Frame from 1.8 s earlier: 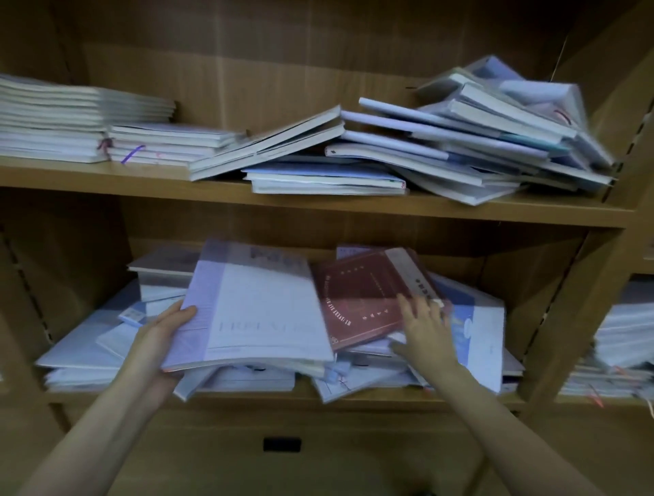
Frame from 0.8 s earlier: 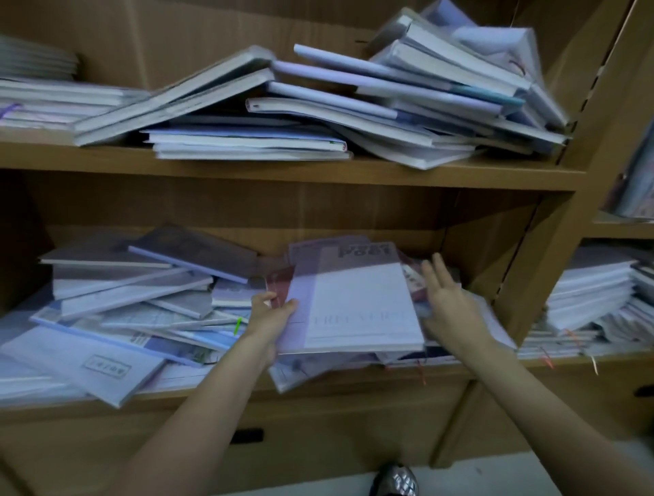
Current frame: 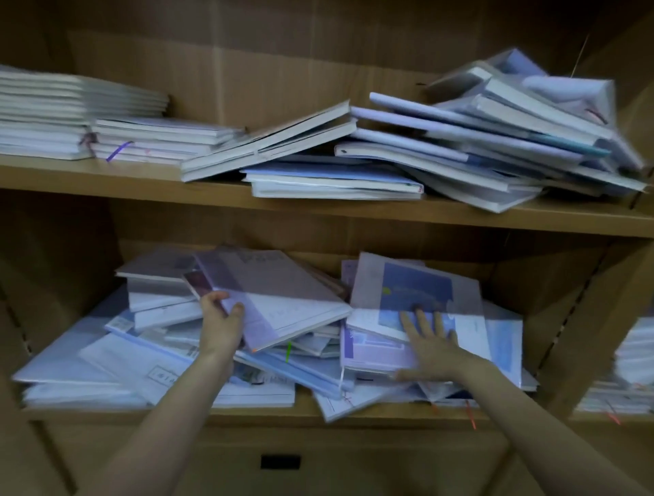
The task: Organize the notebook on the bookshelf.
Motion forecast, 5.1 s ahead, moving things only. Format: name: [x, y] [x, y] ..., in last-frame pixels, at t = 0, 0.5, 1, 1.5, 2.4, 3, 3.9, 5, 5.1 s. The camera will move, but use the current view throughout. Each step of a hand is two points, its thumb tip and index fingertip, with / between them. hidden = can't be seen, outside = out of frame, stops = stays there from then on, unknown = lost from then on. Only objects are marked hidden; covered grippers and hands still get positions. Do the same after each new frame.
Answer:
white and lilac Prose Poet notebook: [271, 295] [274, 298] [244, 338] [382, 326] [409, 300] [378, 320] [345, 318] stops
dark red notebook: [198, 284] [205, 302] [249, 309] [298, 318] [417, 332] [416, 329] [414, 330] [430, 303] [433, 309]
white notebook with blue square picture: [417, 302] [419, 299] [421, 309] [446, 290] hidden hidden hidden hidden hidden
blue Fantasy notebook: [501, 343] [501, 343] [501, 343] [514, 363] [503, 361] [487, 386] [488, 395] [488, 395] [494, 406]
large purple notebook: [376, 346] [376, 346] [376, 346] [376, 346] [376, 346] [376, 346] [376, 346] [376, 346] [441, 384]
left hand: [236, 303]/[228, 295] [253, 311]/[234, 295] [195, 364]/[180, 340] [343, 334]/[336, 309] [360, 335]/[370, 336] [340, 363]/[345, 366] [313, 349]/[304, 360] [401, 382]/[400, 396] [407, 361]/[414, 372]
right hand: [390, 373]/[401, 310] [404, 366]/[406, 304] [428, 336]/[422, 303] [442, 340]/[464, 330] [444, 313]/[457, 303] [418, 325]/[428, 299] [416, 323]/[432, 302] [445, 341]/[449, 311] [465, 356]/[481, 328]

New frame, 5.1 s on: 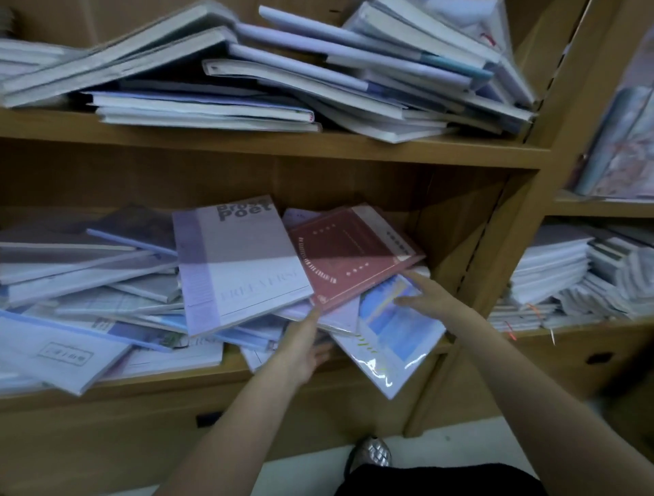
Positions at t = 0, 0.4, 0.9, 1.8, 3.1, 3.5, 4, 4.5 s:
white and lilac Prose Poet notebook: [240, 262] [240, 262] [231, 259] [232, 254] [232, 254] [232, 254] [236, 244] [241, 252]
dark red notebook: [353, 254] [376, 270] [369, 252] [352, 252] stops
blue Fantasy notebook: [393, 332] [408, 322] [409, 288] [404, 278] [418, 273] hidden hidden hidden
large purple notebook: [332, 315] [341, 232] [330, 288] [309, 295] [310, 285] stops
small blue notebook with green ribbon: [135, 229] [135, 229] [135, 229] [135, 229] [135, 229] [135, 229] [159, 231] [41, 255]
left hand: [329, 306]/[336, 315] [323, 302]/[333, 301] [267, 277]/[282, 289] [335, 282]/[351, 293] [236, 301]/[245, 299] [96, 280]/[90, 258] [117, 226]/[108, 229] outside
right hand: [387, 296]/[403, 270] [408, 290]/[449, 283] [422, 250]/[449, 265] [413, 260]/[413, 252] [327, 280]/[336, 239] [148, 318]/[141, 259] [190, 285]/[171, 259] [183, 307]/[183, 260]

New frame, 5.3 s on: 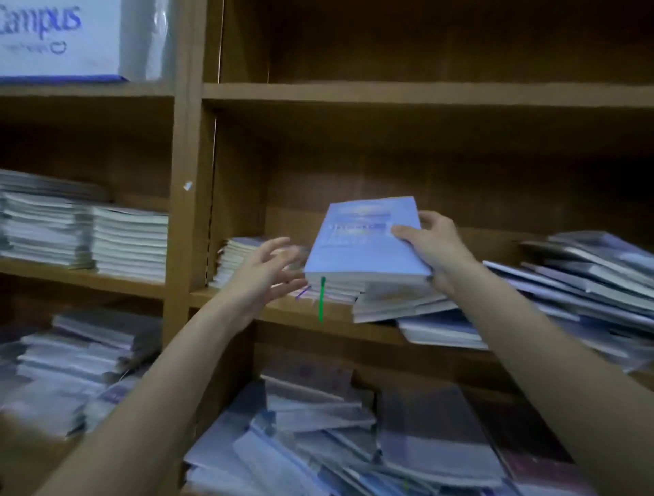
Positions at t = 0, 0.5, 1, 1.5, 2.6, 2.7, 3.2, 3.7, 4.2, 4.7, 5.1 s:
small blue notebook with green ribbon: [368, 240] [335, 267] stops
bunch of small pale notebooks: [312, 394] [312, 394] [312, 394] [312, 394] [295, 384] [296, 395] [294, 411] [289, 426] [317, 433] [304, 434] [286, 444]
left hand: [296, 247]/[292, 237] [330, 294]/[328, 267] [311, 364]/[315, 342] [300, 423]/[286, 382] [285, 405]/[278, 408] [282, 399]/[292, 407] [285, 417]/[291, 423] [278, 422]/[274, 428] [281, 441]/[271, 422] [271, 426]/[284, 427] [267, 431]/[257, 415]
right hand: [389, 228]/[398, 218] [357, 276]/[362, 275] [404, 327]/[393, 327] [319, 434]/[321, 376] [323, 411]/[328, 392] [305, 444]/[314, 415] [307, 418]/[327, 399] [311, 429]/[332, 413] [361, 404]/[363, 406] [290, 467]/[308, 469] [300, 452]/[315, 398]

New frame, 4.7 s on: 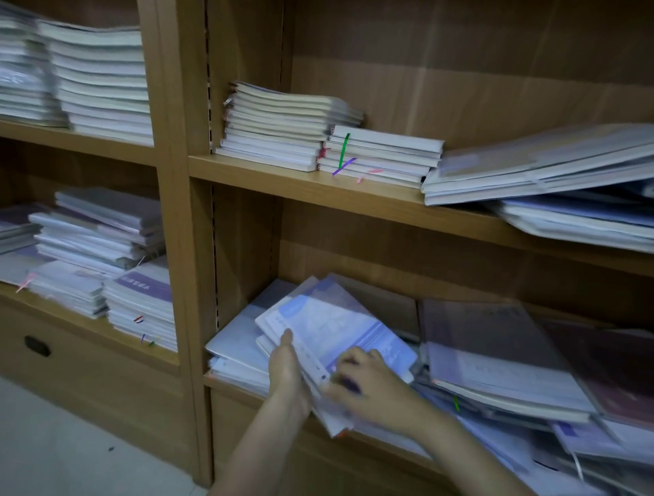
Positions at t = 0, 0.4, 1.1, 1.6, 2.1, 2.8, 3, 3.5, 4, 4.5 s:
bunch of small pale notebooks: [335, 343] [315, 352] [392, 58] [395, 117] stops
left hand: [297, 330]/[312, 333] [292, 337]/[280, 318] [344, 7]/outside [380, 135]/[382, 83] [281, 304]/[290, 286] [271, 346]/[258, 326] [278, 348]/[267, 340] [311, 384]/[304, 369] [284, 379]/[263, 366] [416, 371]/[414, 364]
right hand: [320, 378]/[339, 378] [333, 364]/[351, 306] [435, 4]/outside [436, 101]/[430, 130] [441, 311]/[428, 315] [363, 365]/[371, 313] [365, 365]/[371, 314] [371, 366]/[376, 327] [394, 368]/[395, 339] [532, 403]/[552, 372]

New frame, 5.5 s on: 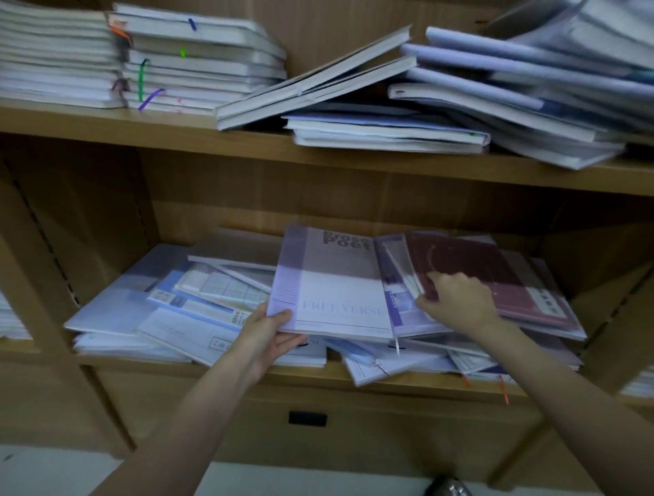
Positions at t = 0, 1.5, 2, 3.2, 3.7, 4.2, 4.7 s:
white and lilac Prose Poet notebook: [329, 281] [301, 281] [301, 281] [313, 314] [317, 317] [328, 315] [306, 320]
dark red notebook: [480, 278] [490, 247] [463, 250] [303, 232] [313, 267] [325, 268] [307, 263]
white notebook with blue square picture: hidden [472, 278] [430, 280] [287, 277] [312, 305] [326, 305] [304, 311]
left hand: [294, 312]/[294, 298] [443, 263]/[446, 263] [385, 276]/[389, 270] [253, 293]/[247, 288] [268, 278]/[265, 276] [276, 287]/[280, 280] [255, 303]/[262, 282]
right hand: [421, 291]/[432, 278] [500, 240]/[514, 239] [531, 295]/[522, 269] [290, 266]/[306, 246] [343, 329]/[358, 273] [353, 275]/[362, 282] [327, 270]/[341, 258]

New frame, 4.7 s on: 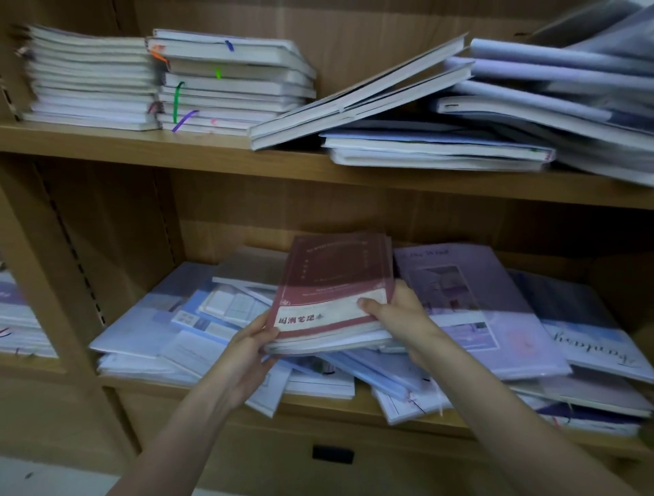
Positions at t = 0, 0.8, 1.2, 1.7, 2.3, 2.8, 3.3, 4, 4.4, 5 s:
dark red notebook: [333, 284] [465, 307] [456, 282] [346, 297] [323, 304] [282, 291] [268, 278] [279, 271] [278, 268] [297, 247]
blue Fantasy notebook: [577, 325] [577, 325] [586, 329] [565, 310] [513, 265] hidden hidden hidden hidden hidden
large purple notebook: [475, 309] [509, 397] [507, 327] [388, 372] [352, 393] [348, 392] [345, 392] [354, 383] [360, 386] [400, 389]
landscape-cover and white CLOUD notebooks: hidden hidden [512, 348] [489, 330] [528, 274] [357, 306] [361, 310] [357, 304] [355, 305] [377, 296]
left hand: [281, 328]/[289, 306] [452, 366]/[431, 329] [431, 308]/[440, 309] [320, 328]/[327, 331] [282, 336]/[290, 337] [243, 303]/[287, 336] [305, 301]/[303, 329] [331, 297]/[319, 328] [326, 303]/[318, 305] [337, 311]/[336, 291]
right hand: [357, 294]/[371, 281] [508, 318]/[523, 306] [563, 354]/[557, 340] [508, 378]/[495, 323] [563, 272]/[568, 277] [441, 288]/[406, 279] [411, 302]/[400, 314] [390, 320]/[389, 299] [387, 316]/[390, 305] [414, 304]/[425, 286]

